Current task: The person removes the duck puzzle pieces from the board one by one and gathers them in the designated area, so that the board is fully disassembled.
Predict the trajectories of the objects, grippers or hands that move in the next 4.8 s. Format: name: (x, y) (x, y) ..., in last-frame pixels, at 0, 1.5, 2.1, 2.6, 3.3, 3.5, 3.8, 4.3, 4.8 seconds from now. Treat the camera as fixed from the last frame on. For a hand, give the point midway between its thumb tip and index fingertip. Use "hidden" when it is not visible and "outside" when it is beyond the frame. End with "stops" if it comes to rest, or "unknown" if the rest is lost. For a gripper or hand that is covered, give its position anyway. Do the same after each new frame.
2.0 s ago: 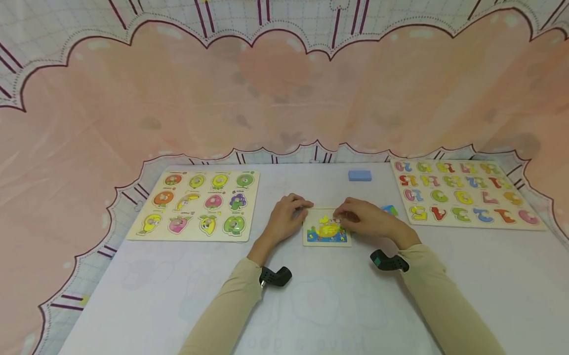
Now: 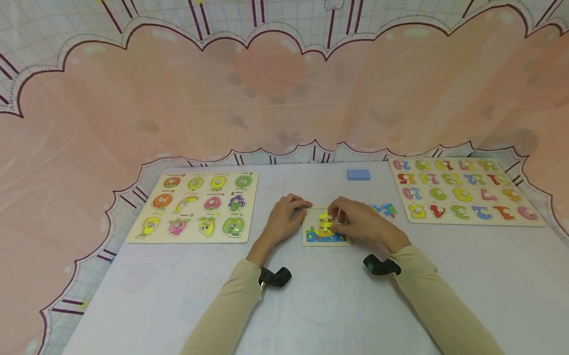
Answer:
yellow duck body puzzle piece: (325, 224) (349, 216) (363, 220) (375, 225) stops
right hand: (323, 222) (348, 216) (363, 221) (374, 225) (373, 226) (366, 226) (351, 222) (334, 225) (329, 225)

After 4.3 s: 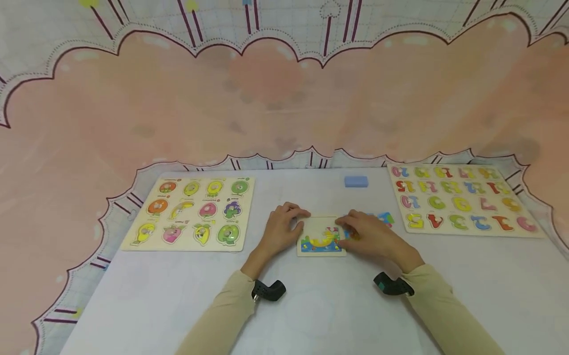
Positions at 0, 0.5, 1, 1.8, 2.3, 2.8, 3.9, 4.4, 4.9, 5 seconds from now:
pink and green puzzle piece: (334, 235) (331, 231) (328, 231) (333, 229) (355, 225) (377, 222) (389, 232) stops
right hand: (330, 234) (325, 233) (324, 232) (333, 226) (355, 221) (369, 221) (384, 225) stops

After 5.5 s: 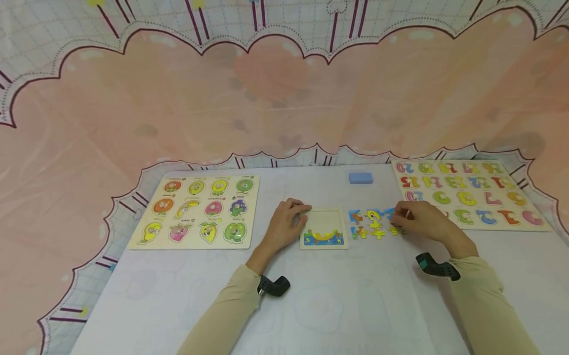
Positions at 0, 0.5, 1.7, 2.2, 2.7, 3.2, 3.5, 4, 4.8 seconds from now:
blue and green corner puzzle piece: (309, 239) (309, 239) (310, 239) (311, 239) (309, 238) (310, 237) (315, 235) (325, 232) (346, 235)
right hand: (387, 222) (362, 222) (310, 238) (310, 238) (307, 238) (308, 237) (314, 235) (322, 232) (344, 238)

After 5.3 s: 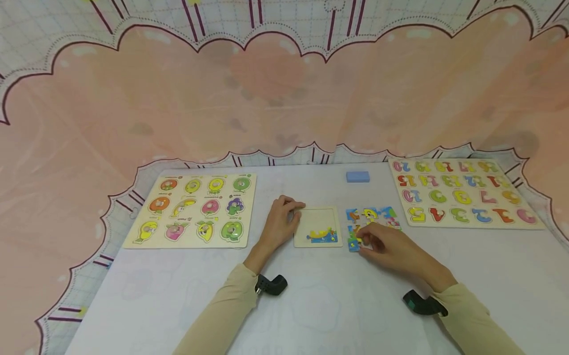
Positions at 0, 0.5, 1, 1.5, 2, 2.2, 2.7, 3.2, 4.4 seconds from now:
right hand: (352, 245) (356, 249) (357, 251) (353, 248) (339, 241) (333, 237) (318, 239) stops

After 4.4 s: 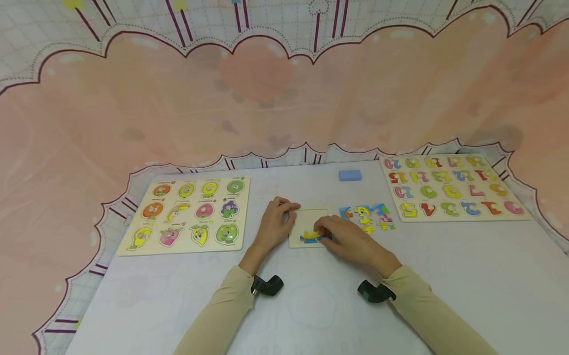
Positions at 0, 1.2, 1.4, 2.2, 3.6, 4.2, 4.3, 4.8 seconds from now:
yellow and blue edge puzzle piece: (310, 237) (326, 234) (330, 234) (355, 235) (372, 240) stops
right hand: (312, 236) (328, 231) (334, 232) (360, 237) (375, 241) stops

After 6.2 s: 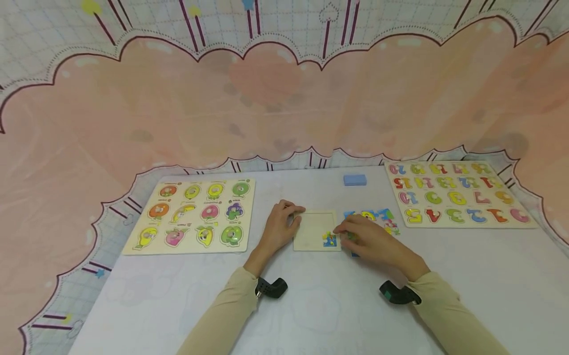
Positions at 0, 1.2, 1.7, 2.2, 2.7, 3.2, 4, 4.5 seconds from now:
blue corner puzzle piece with yellow tip: (330, 241) (329, 240) (327, 238) (343, 237) (356, 236) (366, 238) (382, 239) (390, 241)
right hand: (332, 239) (320, 243) (320, 236) (334, 235) (346, 233) (356, 232) (372, 233) (380, 234)

